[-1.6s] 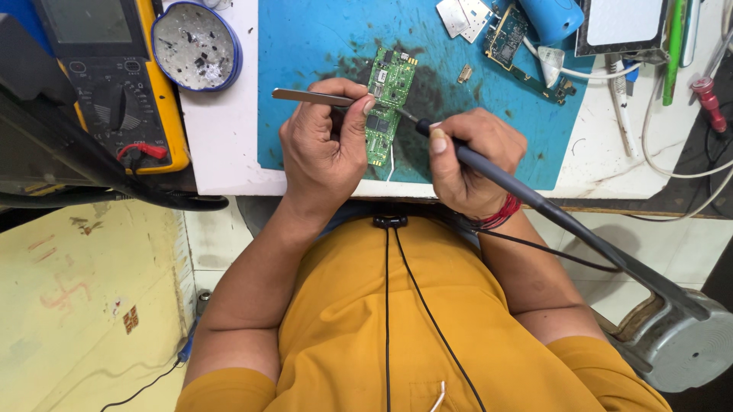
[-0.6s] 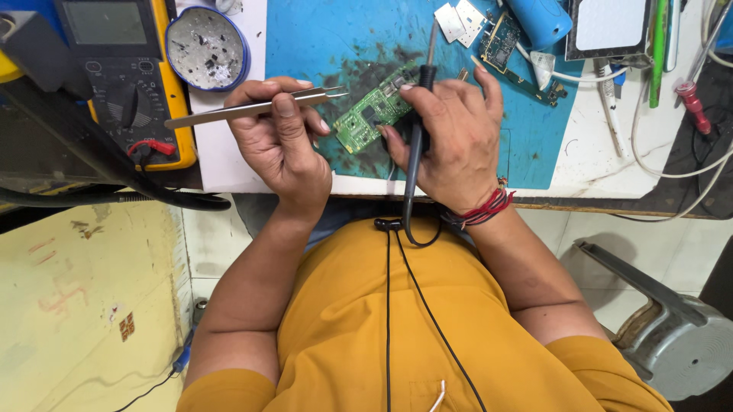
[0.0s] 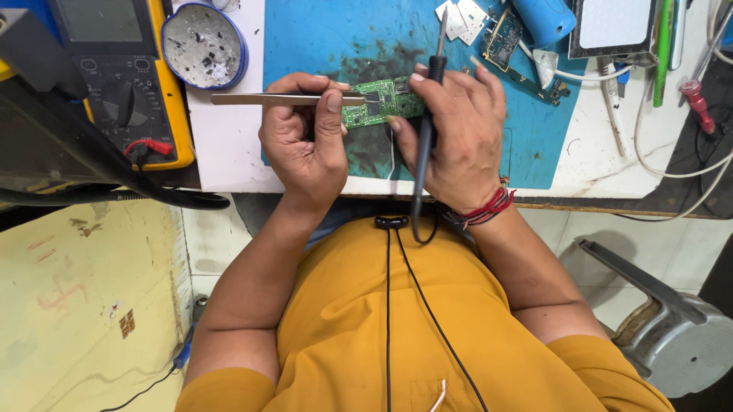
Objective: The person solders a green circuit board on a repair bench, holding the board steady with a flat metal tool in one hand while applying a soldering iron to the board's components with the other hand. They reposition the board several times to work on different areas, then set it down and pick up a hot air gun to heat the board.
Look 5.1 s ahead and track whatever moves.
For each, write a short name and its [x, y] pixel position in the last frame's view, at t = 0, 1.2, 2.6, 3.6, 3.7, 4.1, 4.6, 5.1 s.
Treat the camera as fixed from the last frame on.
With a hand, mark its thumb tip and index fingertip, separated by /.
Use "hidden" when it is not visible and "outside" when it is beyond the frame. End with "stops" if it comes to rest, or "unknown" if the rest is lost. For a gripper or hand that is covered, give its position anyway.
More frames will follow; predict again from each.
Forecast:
flat metal tweezers: [295, 100] [336, 103] [333, 102] [336, 104] [337, 106] [333, 105] [328, 101] [329, 101]
grey soldering iron: [428, 118] [481, 169] [481, 170] [435, 121] [425, 120] [448, 140] [478, 168] [474, 172]
left hand: [334, 95]/[320, 84] [375, 103]/[369, 101] [375, 99]/[369, 97] [376, 104]/[368, 103] [375, 104]/[367, 103] [372, 101]/[364, 99] stops
right hand: [398, 121]/[421, 78] [435, 132]/[440, 136] [433, 133]/[440, 137] [418, 111]/[419, 82] [416, 114]/[416, 79] [428, 115]/[441, 94] [432, 136]/[436, 136] [425, 138]/[432, 137]

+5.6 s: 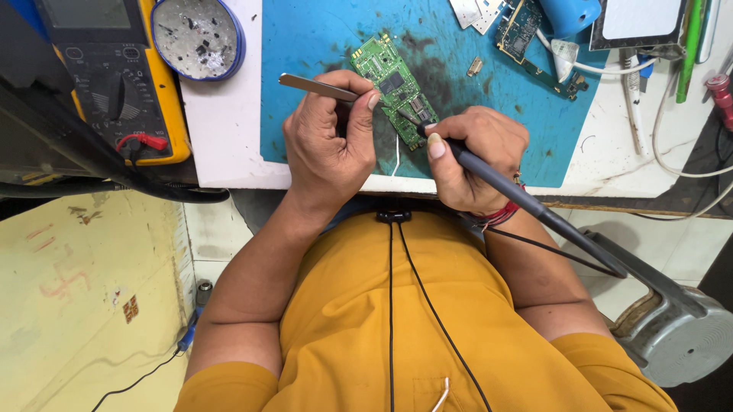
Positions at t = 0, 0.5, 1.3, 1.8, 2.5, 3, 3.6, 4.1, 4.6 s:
grey soldering iron: [483, 171] [481, 170] [481, 171] [481, 170] [482, 171] [478, 147] [487, 164] [487, 165] [486, 170]
right hand: [433, 133]/[440, 133] [431, 136]/[442, 134] [431, 136]/[440, 134] [435, 134]/[444, 131] [431, 135]/[440, 135] [443, 122]/[462, 113] [444, 134]/[452, 134] stops

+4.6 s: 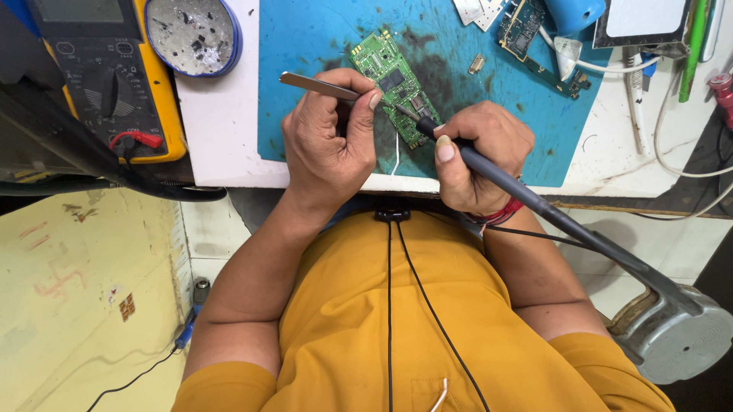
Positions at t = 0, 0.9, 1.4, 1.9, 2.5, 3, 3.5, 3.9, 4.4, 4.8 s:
flat metal tweezers: [332, 90] [335, 92] [331, 91] [331, 91] [328, 92] [331, 91] [331, 91] [320, 90] [287, 92] [274, 95]
grey soldering iron: [487, 169] [489, 167] [486, 167] [489, 166] [504, 150] [499, 148] [498, 149] [456, 121] [441, 115] [432, 109]
left hand: [377, 89]/[369, 88] [378, 89]/[371, 88] [376, 88]/[369, 87] [377, 89]/[369, 88] [377, 90]/[367, 87] [377, 90]/[369, 90] [377, 91]/[369, 90] [365, 88]/[354, 82] [331, 84]/[318, 76] [318, 85]/[305, 81]
right hand: [440, 135]/[450, 133] [442, 134]/[451, 133] [440, 134]/[450, 134] [444, 131]/[454, 130] [458, 119]/[469, 121] [448, 117]/[461, 120] [449, 116]/[459, 123] [433, 105]/[435, 81] [423, 117]/[426, 80] [403, 111]/[416, 76]

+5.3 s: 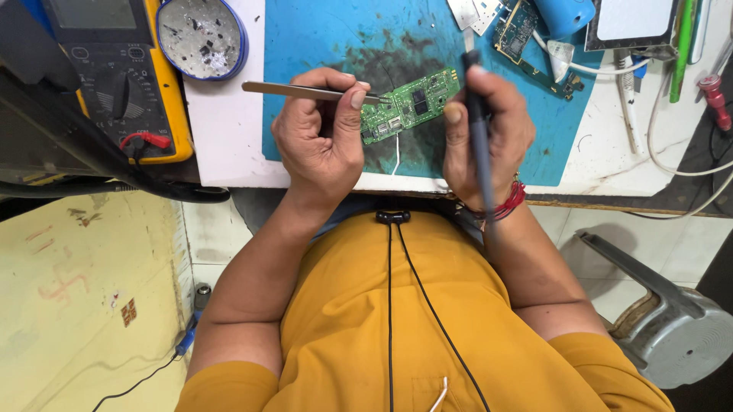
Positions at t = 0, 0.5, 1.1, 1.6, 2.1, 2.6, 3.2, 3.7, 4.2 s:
flat metal tweezers: [315, 94] [327, 92] [340, 95] [341, 95] [341, 95] [341, 95] [340, 97] [350, 104] [350, 104]
grey soldering iron: [478, 126] [489, 165] stops
left hand: [359, 92]/[350, 84] [370, 90]/[359, 85] [380, 94]/[373, 90] [381, 93]/[374, 90] [380, 95]/[373, 90] [381, 94]/[374, 91] [381, 94]/[375, 92] [386, 98]/[381, 97] [386, 98]/[381, 96]
right hand: [447, 107]/[473, 77] [442, 134]/[450, 134] [445, 129]/[454, 132] [442, 128]/[451, 131] stops

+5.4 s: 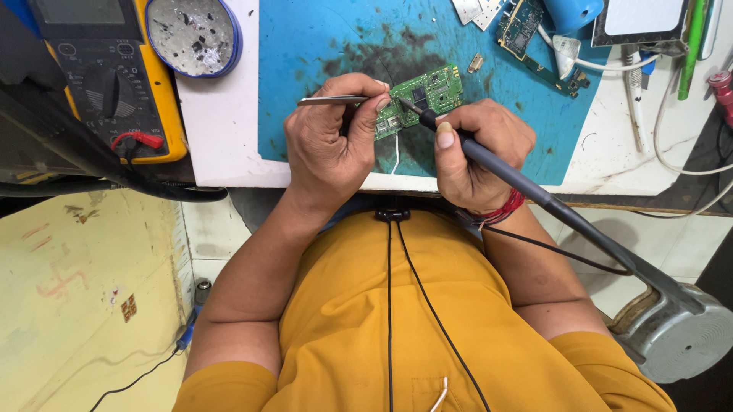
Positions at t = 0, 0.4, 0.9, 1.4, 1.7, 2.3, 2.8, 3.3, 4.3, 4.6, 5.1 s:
green circuit board: [411, 102] [411, 102] [411, 102] [411, 102] [411, 102] [407, 105] [402, 82] [393, 84] [409, 85] stops
flat metal tweezers: [345, 100] [345, 100] [345, 100] [345, 99] [345, 100] [330, 95] [316, 92] [288, 99] [337, 97] stops
grey soldering iron: [489, 160] [490, 160] [489, 160] [489, 160] [489, 161] [443, 113] [443, 120] [432, 112] [483, 155] stops
left hand: [383, 94]/[377, 92] [383, 94]/[377, 93] [382, 94]/[377, 92] [381, 93]/[378, 90] [381, 93]/[377, 90] [374, 93]/[365, 89] [360, 89]/[349, 83] [335, 86]/[323, 75] [377, 93]/[372, 88] stops
right hand: [443, 122]/[451, 126] [444, 120]/[451, 124] [444, 121]/[451, 125] [444, 120]/[452, 124] [443, 119]/[452, 124] [431, 120]/[425, 80] [407, 110]/[430, 82] [396, 108]/[414, 71] [439, 121]/[448, 120] stops

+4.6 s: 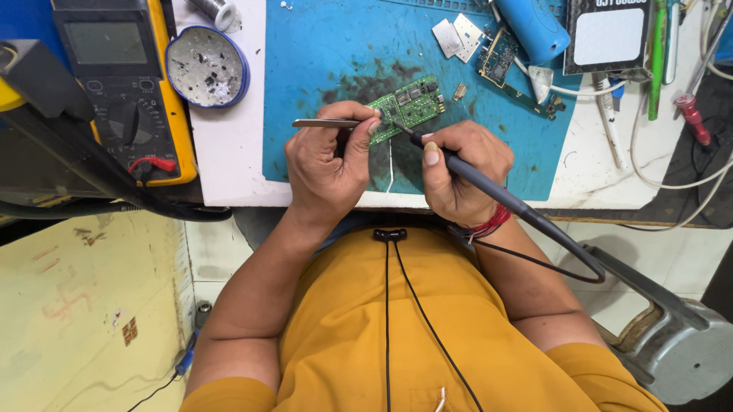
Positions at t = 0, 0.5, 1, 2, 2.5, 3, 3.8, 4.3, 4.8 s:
green circuit board: [401, 111] [401, 111] [401, 111] [401, 111] [401, 111] [401, 111] [401, 111] [400, 112] [382, 122]
flat metal tweezers: [337, 122] [337, 124] [338, 124] [339, 125] [342, 127] [340, 126] [340, 127] [322, 122] [318, 121]
grey soldering iron: [472, 174] [472, 177] [471, 176] [464, 185] [465, 183] [465, 183] [464, 182] [488, 181] [482, 176]
left hand: [375, 117]/[369, 115] [375, 117]/[369, 116] [376, 117]/[370, 116] [374, 118]/[369, 114] [377, 120]/[373, 115] [376, 119]/[371, 115] [375, 120]/[371, 117] [362, 112]/[354, 104] [357, 115]/[348, 111]
right hand: [429, 141]/[437, 141] [429, 143]/[436, 143] [429, 143]/[435, 144] [427, 148]/[431, 150] [425, 146]/[431, 147] [425, 146]/[430, 146] [425, 146]/[430, 147] [444, 144]/[448, 150] [447, 141]/[452, 144]

